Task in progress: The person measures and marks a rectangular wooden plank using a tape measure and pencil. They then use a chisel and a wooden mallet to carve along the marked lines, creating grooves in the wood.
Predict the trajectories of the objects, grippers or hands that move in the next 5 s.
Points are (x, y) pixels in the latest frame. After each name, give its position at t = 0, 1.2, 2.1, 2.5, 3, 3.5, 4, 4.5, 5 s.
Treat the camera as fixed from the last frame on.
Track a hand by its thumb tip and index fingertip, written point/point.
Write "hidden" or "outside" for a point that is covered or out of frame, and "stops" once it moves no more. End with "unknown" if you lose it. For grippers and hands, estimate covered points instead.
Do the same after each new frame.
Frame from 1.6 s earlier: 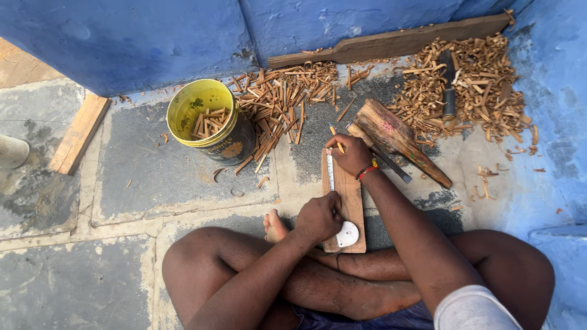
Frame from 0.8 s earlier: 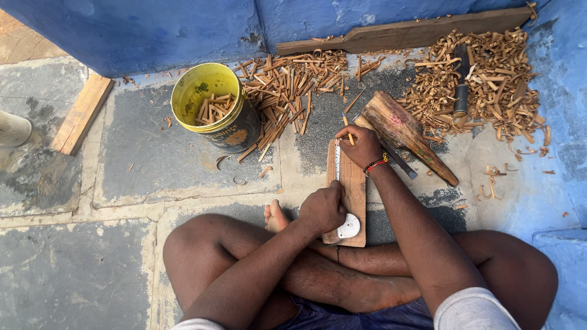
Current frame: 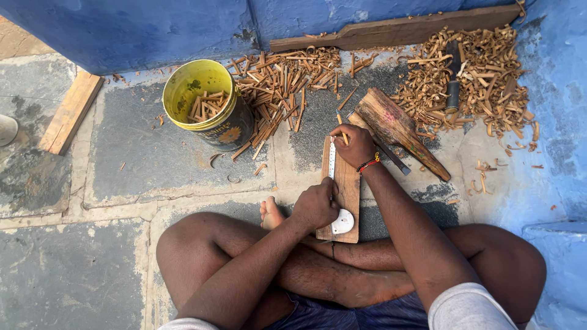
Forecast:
yellow pencil: (343, 130) (361, 152) (344, 153) (348, 157) (348, 154) (346, 155) (356, 162) (354, 155) (344, 146)
right hand: (334, 139)/(333, 134) (351, 145)/(348, 134) (327, 162)/(335, 144) (338, 154)/(338, 138) (345, 153)/(347, 145) (340, 152)/(341, 147) (349, 161)/(349, 152) (349, 156)/(345, 140) (334, 151)/(335, 137)

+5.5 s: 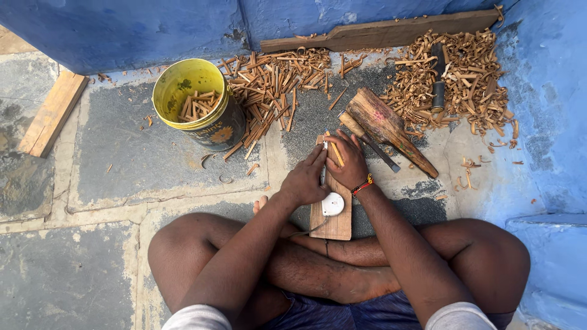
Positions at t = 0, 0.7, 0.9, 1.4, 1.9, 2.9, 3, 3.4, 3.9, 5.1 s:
white and blue tape measure: (332, 203) (332, 192) (333, 193) (329, 191) (324, 195) (325, 192) (324, 188) (327, 183) stops
yellow pencil: (336, 151) (340, 153) (346, 170) (337, 193) (326, 203) (331, 198) (340, 191) (344, 151) (341, 147) (343, 168)
left hand: (326, 187)/(324, 148) (324, 187)/(325, 134) (330, 185)/(325, 134) (330, 173)/(327, 134) stops
right hand: (328, 159)/(327, 138) (327, 160)/(333, 138) (334, 170)/(339, 159) (324, 197)/(338, 179) (320, 204)/(328, 185) (317, 198)/(328, 180) (329, 186)/(333, 173) (340, 151)/(339, 144) (338, 148)/(338, 138) (337, 170)/(335, 163)

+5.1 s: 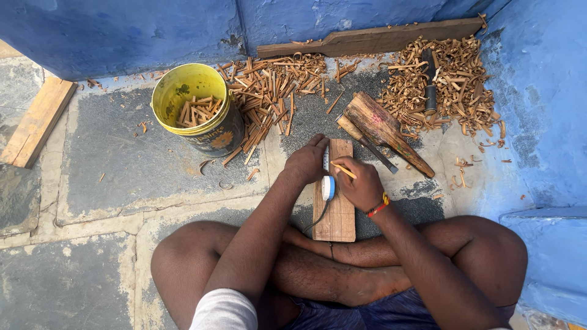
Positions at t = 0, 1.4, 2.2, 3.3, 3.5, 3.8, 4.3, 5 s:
white and blue tape measure: (328, 187) (333, 188) (316, 190) (321, 160) (311, 164) (315, 164) stops
yellow pencil: (344, 170) (342, 188) (326, 192) (371, 175) (356, 166) (349, 162) (344, 159) (345, 159)
left hand: (328, 178)/(326, 137) (331, 179)/(332, 138) (313, 169)/(309, 135) (309, 161)/(308, 161) (301, 167)/(301, 166) (304, 166)/(304, 165) stops
right hand: (338, 172)/(335, 165) (329, 196)/(333, 179) (314, 201)/(316, 184) (357, 172)/(358, 165) (349, 164)/(349, 157) (336, 162)/(339, 158) (332, 158)/(336, 157) (334, 157)/(337, 158)

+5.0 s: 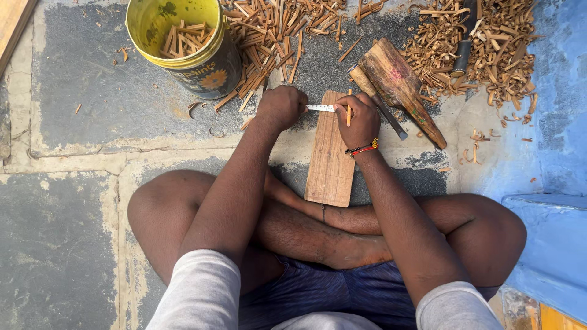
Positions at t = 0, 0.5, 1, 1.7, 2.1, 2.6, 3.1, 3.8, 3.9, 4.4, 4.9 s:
white and blue tape measure: (316, 107) (329, 109) (345, 107) (346, 108) (351, 109) (347, 114) (347, 112) (348, 113) (349, 113) (332, 135) (339, 140)
yellow pencil: (349, 108) (366, 112) (376, 110) (375, 116) (377, 118) (376, 122) (372, 119) (373, 120) (376, 118) (374, 111) (361, 108)
left hand: (306, 108)/(301, 111) (317, 107)/(313, 109) (331, 105)/(331, 104) (336, 103)/(333, 105) (336, 106)/(337, 105) (333, 110)/(331, 110) (332, 108)/(333, 108) (334, 109)/(334, 108) (332, 111)/(333, 112) (338, 119)/(330, 121) (342, 121)/(332, 120)
right hand: (337, 104)/(340, 106) (350, 108)/(351, 106) (362, 106)/(364, 104) (363, 108)/(366, 105) (367, 109)/(369, 106) (363, 114)/(367, 114) (364, 111)/(366, 110) (365, 112)/(368, 111) (368, 109)/(370, 107) (364, 108)/(365, 98) (354, 112)/(352, 96)

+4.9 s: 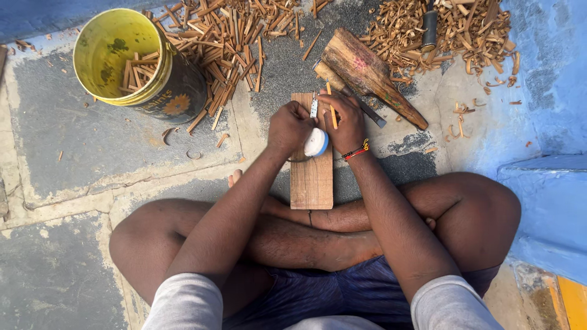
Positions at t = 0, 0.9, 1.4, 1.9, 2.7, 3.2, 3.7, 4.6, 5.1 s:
white and blue tape measure: (316, 141) (324, 146) (329, 145) (330, 146) (329, 144) (314, 129) (328, 163) (310, 175) (309, 171)
yellow pencil: (332, 106) (340, 110) (336, 105) (332, 109) (331, 128) (388, 145) (347, 153) (327, 168) (326, 168)
left hand: (316, 121)/(306, 122) (320, 127)/(311, 133) (323, 127)/(314, 129) (322, 127)/(315, 128) (324, 125)/(315, 124) (312, 107)/(307, 108) (327, 138)/(318, 141) (307, 107)/(296, 92) (313, 111)/(309, 92)
right hand: (326, 111)/(320, 96) (333, 107)/(330, 97) (327, 107)/(328, 94) (326, 109)/(325, 97) (327, 128)/(322, 121) (370, 144)/(367, 132) (327, 159)/(335, 145) (309, 170)/(312, 167) (308, 164)/(315, 161)

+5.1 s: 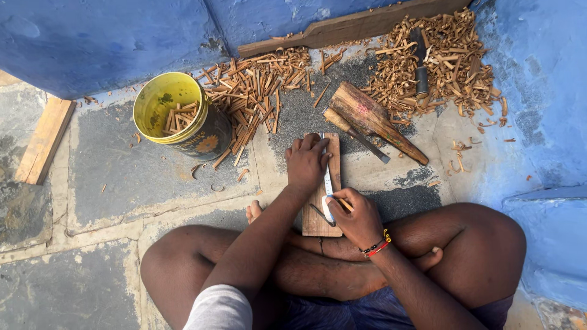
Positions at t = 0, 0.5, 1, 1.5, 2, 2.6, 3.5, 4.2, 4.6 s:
white and blue tape measure: (329, 208) (341, 207) (322, 199) (325, 195) (331, 188) (332, 188) (333, 189) (332, 185) (330, 161)
yellow pencil: (344, 204) (359, 215) (346, 221) (352, 155) (350, 157) (352, 150) (340, 150) (345, 163) (357, 167)
left hand: (330, 155)/(326, 140) (334, 157)/(327, 137) (341, 173)/(330, 139) (339, 175)/(327, 135) (340, 179)/(327, 134) (340, 181)/(325, 135) (340, 181)/(326, 137) (335, 175)/(320, 129) (323, 154)/(309, 127)
right hand: (327, 200)/(334, 198) (344, 203)/(343, 198) (336, 216)/(336, 210) (341, 160)/(345, 146) (343, 164)/(344, 148) (345, 147)/(341, 136) (336, 151)/(336, 145) (340, 165)/(338, 159) (353, 165)/(350, 154)

